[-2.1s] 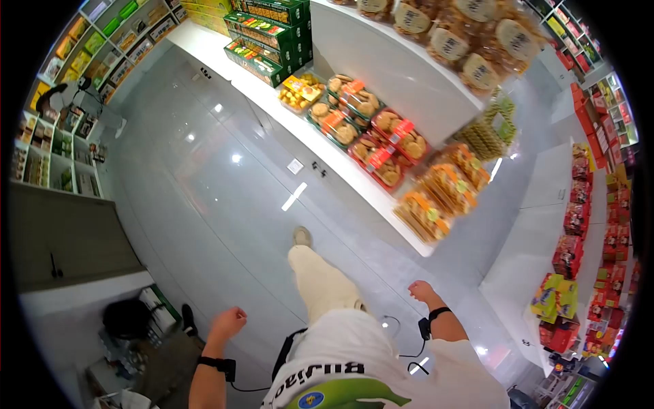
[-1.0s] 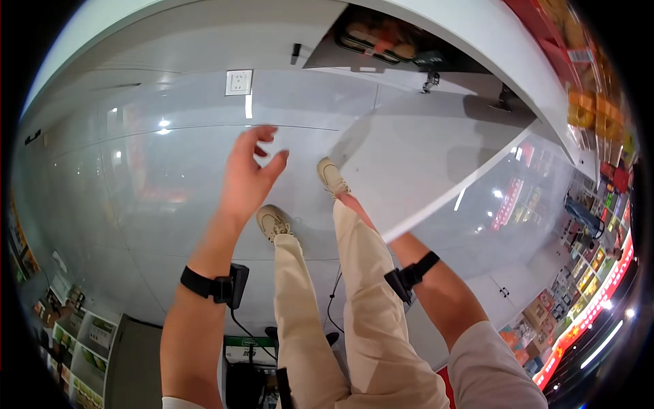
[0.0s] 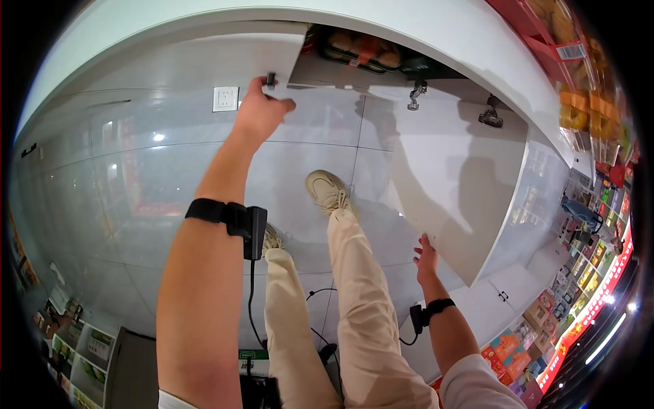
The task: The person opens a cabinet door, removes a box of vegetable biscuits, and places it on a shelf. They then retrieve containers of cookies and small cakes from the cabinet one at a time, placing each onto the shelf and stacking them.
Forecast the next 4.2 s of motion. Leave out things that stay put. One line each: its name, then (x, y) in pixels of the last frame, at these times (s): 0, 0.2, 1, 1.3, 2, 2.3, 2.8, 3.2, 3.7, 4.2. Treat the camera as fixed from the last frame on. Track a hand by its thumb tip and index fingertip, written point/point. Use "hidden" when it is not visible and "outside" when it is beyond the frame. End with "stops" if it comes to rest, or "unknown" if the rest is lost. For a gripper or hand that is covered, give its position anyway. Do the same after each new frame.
white cabinet door: (460, 179) (458, 166) stops
white cabinet door: (194, 61) (176, 129) (110, 204) (97, 208) (85, 196) stops
left hand: (298, 100)/(267, 81) (278, 171)/(258, 165) (149, 233)/(154, 237) (127, 240)/(134, 238) (233, 225)/(235, 215) (253, 211)/(254, 205) (242, 239)/(243, 232) (226, 286)/(226, 280) (223, 308)/(223, 299) (255, 301)/(251, 290)
right hand: (422, 232)/(424, 234) (414, 231)/(419, 232) (410, 205)/(410, 208) (391, 194)/(392, 197) (263, 148)/(264, 154) (311, 138)/(310, 144) (362, 159)/(361, 162) (346, 184)/(349, 185) (418, 173)/(413, 175) (424, 178)/(418, 180)

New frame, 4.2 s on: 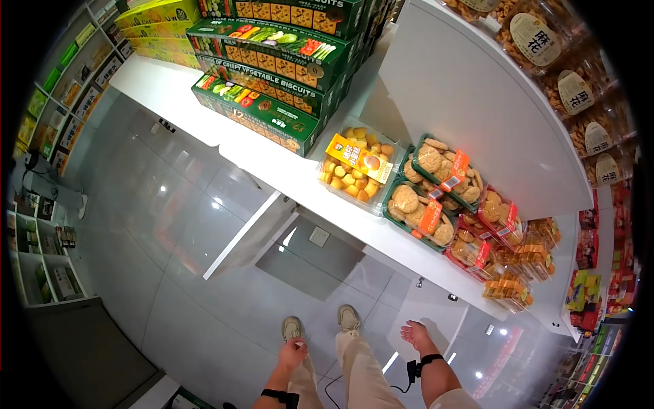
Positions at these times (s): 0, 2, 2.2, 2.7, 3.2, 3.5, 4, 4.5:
long green vegetable biscuit box: hidden (423, 267) (408, 297) outside hidden hidden hidden outside
left hand: (304, 343)/(302, 339) (323, 330)/(323, 326) (295, 340)/(295, 335) outside/(216, 369) unknown
right hand: (408, 318)/(405, 320) (430, 268)/(431, 269) (408, 316)/(410, 317) outside unknown

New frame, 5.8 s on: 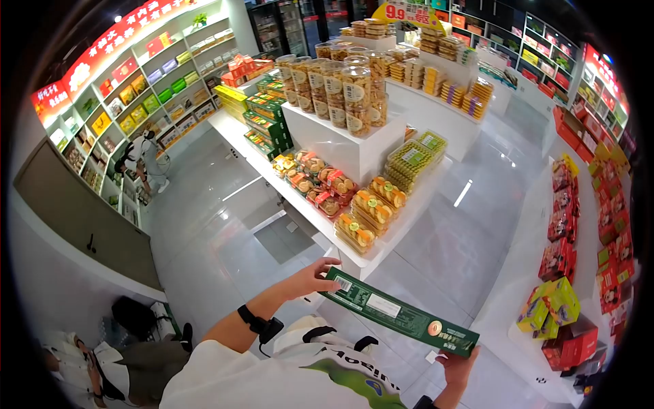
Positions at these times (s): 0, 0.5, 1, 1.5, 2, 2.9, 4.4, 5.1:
long green vegetable biscuit box: (399, 314) (319, 278) (231, 227) (235, 184) (250, 137) (254, 109) (265, 113) (257, 120)
left hand: (336, 283)/(339, 262) (243, 256)/(245, 233) (179, 213)/(186, 215) (183, 159)/(191, 172) (212, 111)/(218, 115) (232, 90)/(253, 88) (238, 84)/(245, 92) (233, 106)/(239, 114)
right hand: (480, 343)/(457, 335) (375, 317)/(390, 286) (243, 242)/(265, 205) (275, 165)/(269, 178) (274, 134)/(291, 131) (268, 81)/(265, 85) (271, 86)/(273, 85) (266, 86)/(263, 87)

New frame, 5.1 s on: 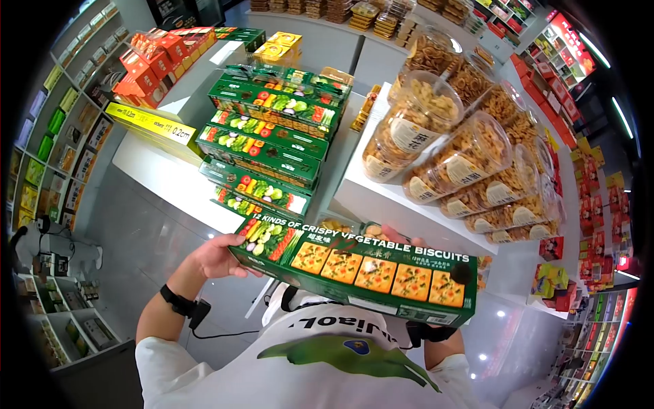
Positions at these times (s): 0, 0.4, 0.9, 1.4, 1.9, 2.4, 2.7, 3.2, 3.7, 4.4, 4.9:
long green vegetable biscuit box: (353, 266) (289, 259) (279, 205) (268, 195) (255, 143) (262, 126) stops
left hand: (238, 233)/(262, 238) (203, 249)/(208, 213) (194, 196)/(204, 170) (193, 175)/(201, 156) (197, 133)/(200, 105) (212, 120)/(215, 99) (215, 118)/(220, 97) (213, 117)/(220, 102) (206, 134)/(205, 122) (265, 221)/(264, 209) (350, 335)/(351, 325)
right hand: (450, 248)/(417, 231) (390, 234)/(361, 239) (389, 218)/(362, 224) (371, 208)/(344, 220) (323, 153)/(319, 155) (324, 134)/(322, 135) (324, 132)/(338, 133) (325, 130)/(336, 135) (334, 197)/(325, 196) (387, 376)/(377, 366) (388, 398)/(384, 392)

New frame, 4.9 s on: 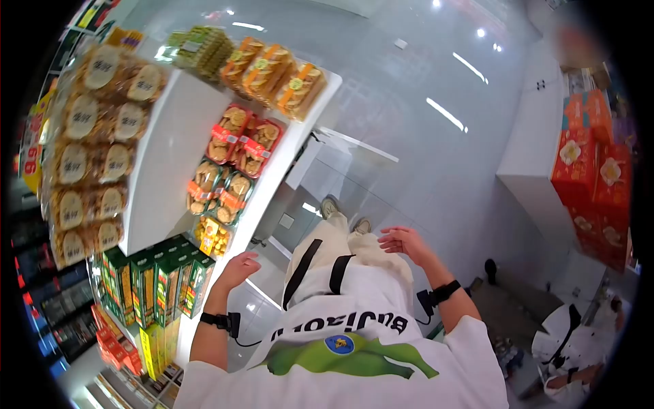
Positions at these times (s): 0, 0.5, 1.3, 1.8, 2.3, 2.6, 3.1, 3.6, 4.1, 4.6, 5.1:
long green vegetable biscuit box: hidden hidden hidden hidden (290, 134) (297, 146) (319, 209) (315, 251) (252, 237) (235, 274) (268, 263)
left hand: (258, 267)/(256, 256) (313, 198)/(307, 194) (302, 123)/(293, 119) (298, 128)/(288, 123) (294, 134)/(283, 125) (292, 151)/(289, 147) (292, 241)/(294, 234) (277, 301)/(278, 277) (147, 301)/(132, 293) (148, 290)/(130, 280) (145, 286)/(131, 282)
right hand: (392, 229)/(383, 229) (383, 179)/(379, 175) (374, 185)/(368, 185) (389, 199)/(384, 198) (400, 216)/(396, 214) (405, 218)/(400, 217) (404, 213)/(402, 211) (357, 202)/(338, 201) (274, 230)/(263, 212) (244, 290)/(241, 250) (294, 281)/(284, 239)

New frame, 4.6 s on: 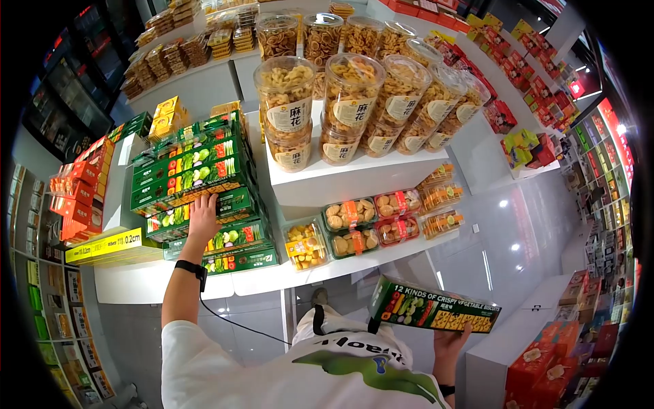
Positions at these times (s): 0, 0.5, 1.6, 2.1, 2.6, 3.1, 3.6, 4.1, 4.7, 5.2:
long green vegetable biscuit box: (435, 307) (450, 313) (511, 337) (525, 309) (504, 319) (518, 322) (534, 301) (543, 243) (535, 175) (503, 125)
left hand: (218, 222)/(215, 192) (219, 215)/(213, 195) (495, 336)/(484, 323) (515, 304)/(507, 294) (488, 339)/(471, 330) (503, 336)/(488, 322) (525, 293)/(513, 294) (529, 221)/(520, 232) (523, 163)/(522, 179) (493, 123)/(493, 136)
right hand: (471, 317)/(460, 296) (481, 326)/(470, 306) (524, 346)/(520, 334) (548, 320)/(544, 312) (529, 303)/(520, 303) (543, 313)/(531, 307) (555, 299)/(539, 305) (563, 242)/(552, 253) (545, 168)/(540, 181) (509, 111)/(509, 124)

